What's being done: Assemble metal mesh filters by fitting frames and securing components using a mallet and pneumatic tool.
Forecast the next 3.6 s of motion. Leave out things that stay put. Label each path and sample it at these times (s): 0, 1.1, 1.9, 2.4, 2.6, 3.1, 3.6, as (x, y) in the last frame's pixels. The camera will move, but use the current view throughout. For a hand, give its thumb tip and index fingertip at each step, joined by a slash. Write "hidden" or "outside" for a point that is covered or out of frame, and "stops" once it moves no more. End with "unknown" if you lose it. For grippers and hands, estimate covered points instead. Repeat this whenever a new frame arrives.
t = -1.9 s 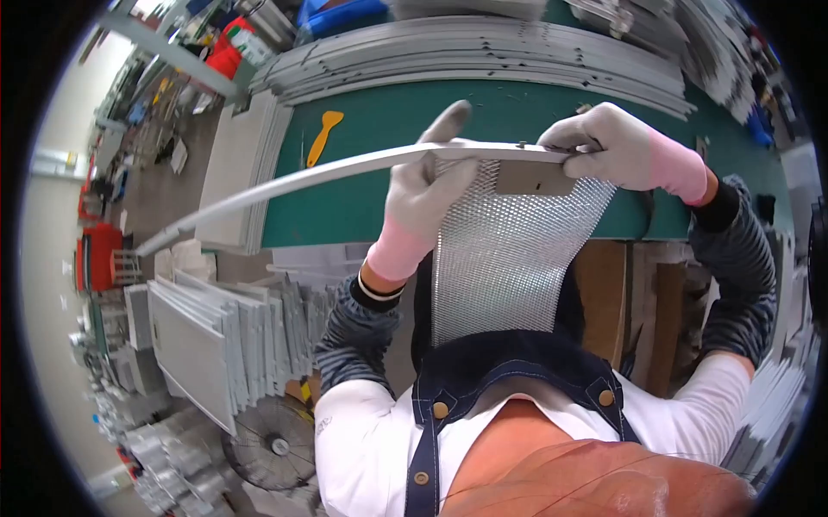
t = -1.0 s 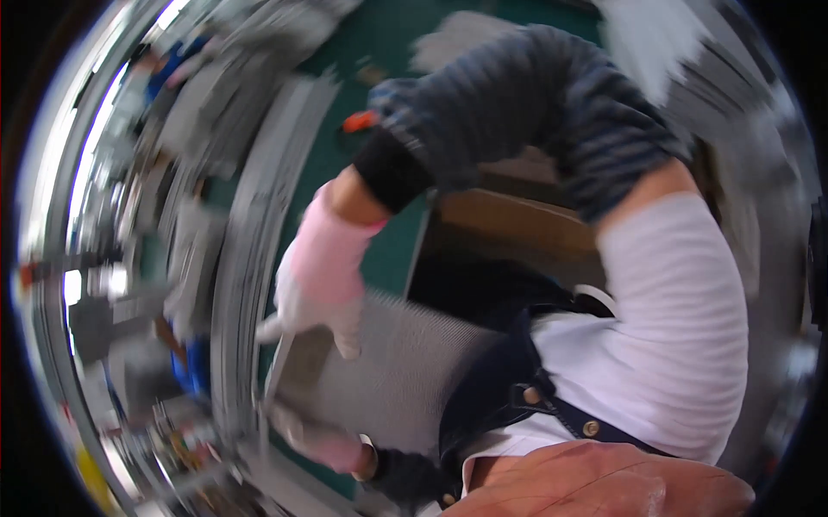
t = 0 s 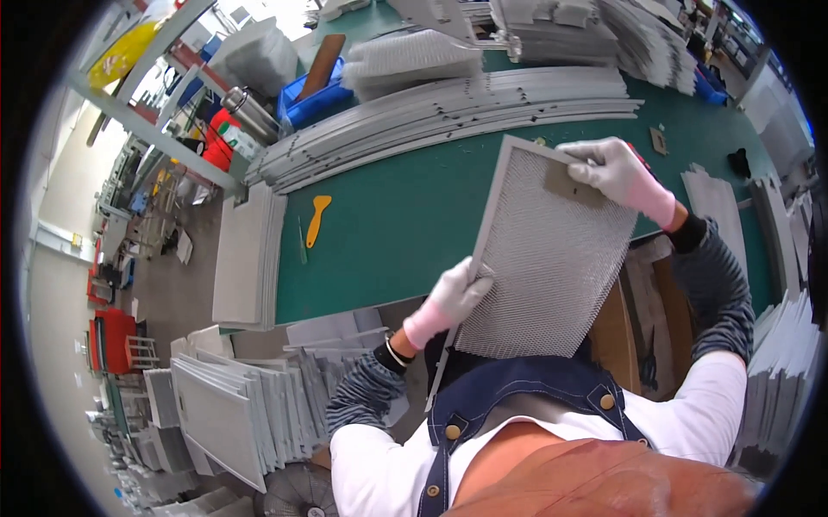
framed metal mesh filter: (550, 252) (372, 207) (488, 331) (480, 324) (502, 277) (463, 159) (531, 308)
left hand: (485, 276)/(483, 273) (400, 268)/(413, 249) (515, 276)/(496, 272) (495, 293)/(488, 255) (410, 293)/(408, 291) (391, 163)/(389, 161) (481, 273)/(465, 263)
right hand: (574, 168)/(566, 152) (455, 142)/(446, 136) (548, 280)/(537, 275) (565, 275)/(549, 257) (598, 259)/(596, 259) (512, 289)/(504, 260) (561, 260)/(568, 250)

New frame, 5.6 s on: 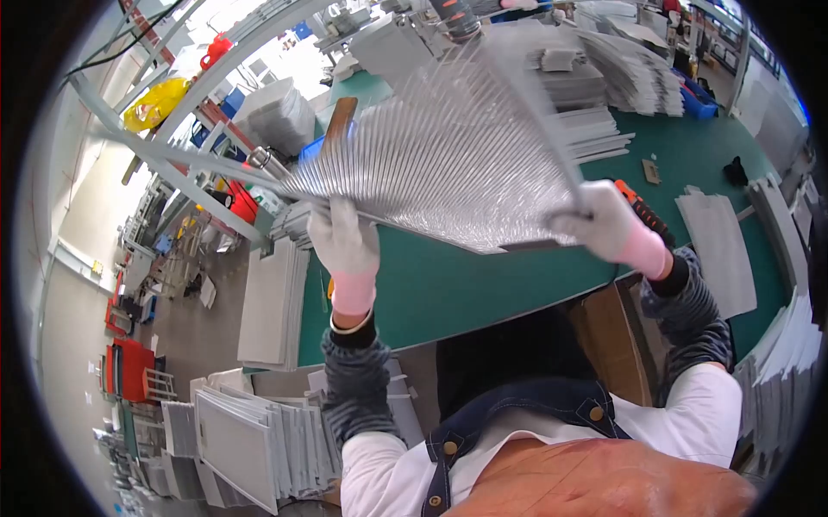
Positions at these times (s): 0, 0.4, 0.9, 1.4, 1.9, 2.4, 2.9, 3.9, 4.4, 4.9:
framed metal mesh filter: (446, 162) (453, 221) (472, 320) (477, 328) (472, 331) (489, 328) (479, 328) (474, 344) (502, 282) (415, 227)
left hand: (344, 207)/(352, 202) (389, 229)/(388, 232) (397, 282)/(373, 223) (473, 275)/(471, 263) (478, 272)/(470, 265) (507, 277)/(500, 272) (498, 272)/(497, 260) (483, 302)/(465, 262) (440, 350)/(446, 358) (500, 231)/(476, 208)
right hand: (553, 233)/(548, 221) (528, 260)/(522, 258) (499, 258)/(496, 260) (521, 275)/(521, 229) (518, 272)/(534, 221) (551, 268)/(566, 222) (535, 247)/(534, 221) (520, 275)/(515, 239) (581, 183)/(568, 177) (524, 221)/(531, 227)

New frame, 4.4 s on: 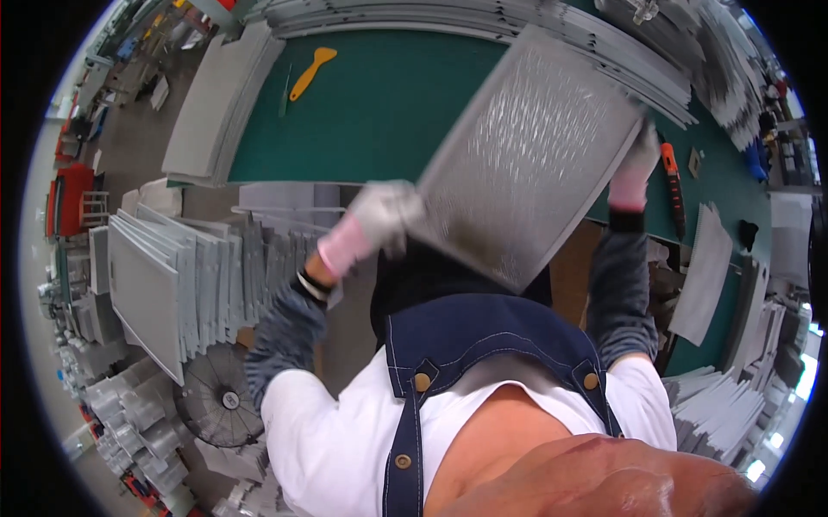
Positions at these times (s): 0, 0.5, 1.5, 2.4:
framed metal mesh filter: (528, 158) (467, 42) (449, 29) (447, 29)
left hand: (424, 201)/(424, 212) (578, 106)/(565, 65) (573, 92)/(570, 64) (570, 89)/(564, 71)
right hand: (653, 124)/(644, 109) (602, 115)/(608, 127) (618, 90)/(611, 88) (612, 110)/(606, 96)

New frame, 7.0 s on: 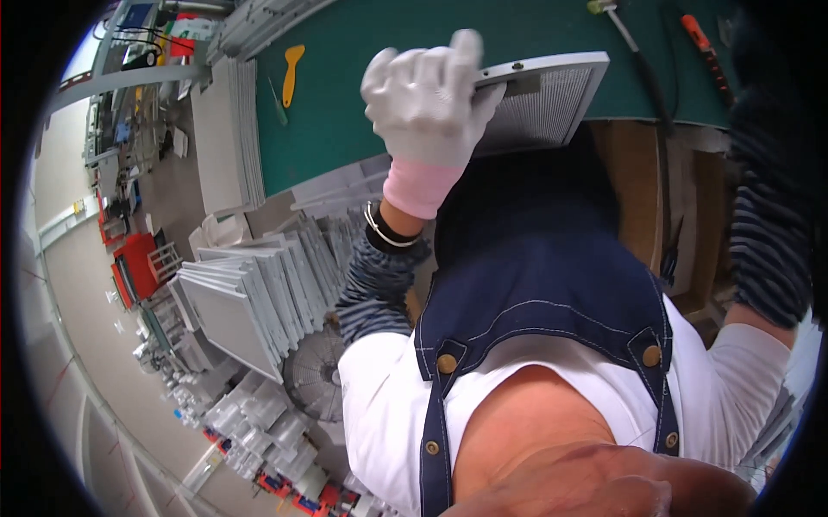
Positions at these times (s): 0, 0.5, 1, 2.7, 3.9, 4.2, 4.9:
framed metal mesh filter: (530, 106) (547, 110) (552, 114) (459, 100) (475, 92) (480, 93) (342, 42)
black-handled mallet: (637, 54) (637, 54) (637, 54) (637, 54) (480, 10) (673, 54) (686, 58)
left hand: (494, 79)/(481, 49) (520, 83)/(504, 60) (536, 94)/(516, 60) (339, 89)/(335, 74) (359, 88)/(350, 68) (362, 90)/(354, 69) (272, 171)/(253, 156)

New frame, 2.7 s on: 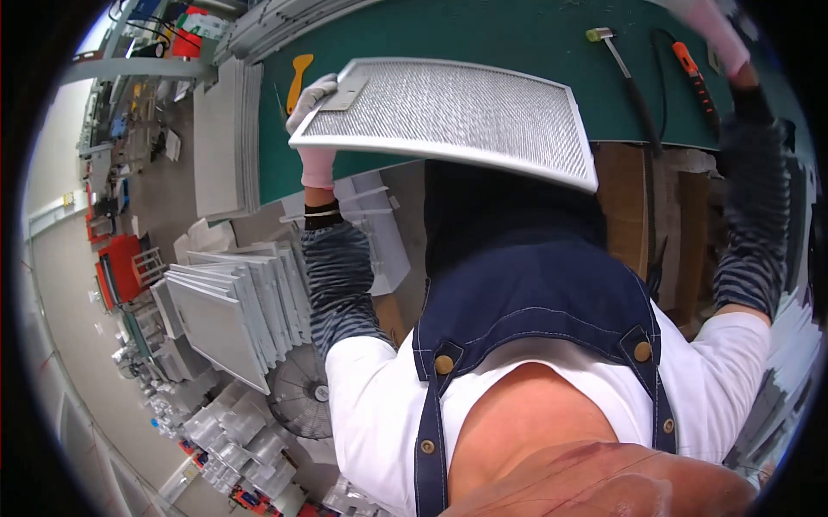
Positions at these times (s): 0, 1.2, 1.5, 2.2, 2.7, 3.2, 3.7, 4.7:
framed metal mesh filter: (453, 116) (468, 110) (473, 111) (348, 51) (221, 308) (211, 333) stops
black-handled mallet: (626, 75) (502, 38) (662, 77) (669, 72) stops
notched fine mesh sheet: hidden hidden (218, 154) (218, 154) (218, 154) (229, 179) (229, 159) (486, 95)
left hand: (338, 100)/(335, 85) (356, 101)/(349, 80) (359, 104)/(352, 81) (271, 176)/(252, 159) (211, 354)/(207, 360) (239, 51)/(215, 60) (244, 65)/(212, 64) (352, 9)/outside
right hand: outside (481, 54)/(456, 50) (648, 68)/(641, 54) (490, 60)/(453, 25) outside outside unknown

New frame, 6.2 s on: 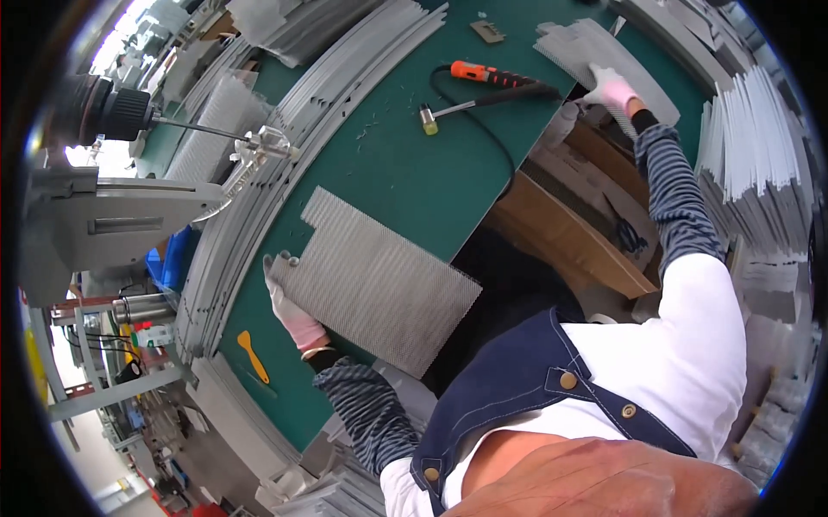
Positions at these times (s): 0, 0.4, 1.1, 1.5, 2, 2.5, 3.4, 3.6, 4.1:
notched fine mesh sheet: (378, 282) (368, 288) (381, 275) (362, 284) (416, 312) (429, 335) (420, 290) (422, 301) (428, 311)
notched coarse mesh sheet: (602, 71) (528, 61) (349, 313) (327, 329) (386, 355) (418, 368) (405, 286) (397, 310) (387, 345)
small grey latch plate: (488, 31) (488, 31) (488, 31) (488, 31) (488, 31) (488, 31) (463, 29) (353, 119) (335, 236)
left hand: (272, 270)/(273, 248) (261, 284)/(271, 260) (259, 281)/(269, 252) (239, 296)/(239, 269) (291, 331)/(283, 306) (300, 364)/(273, 350) (376, 258)/(372, 255) (379, 265)/(360, 245) (374, 272)/(363, 241)
right hand: (598, 94)/(599, 60) (622, 34)/(621, 10) (395, 222)/(383, 207) (386, 239)/(376, 210) (500, 316)/(488, 311) (406, 274)/(398, 260) (446, 37)/(433, 22) (363, 123)/(337, 118) (333, 237)/(329, 230)

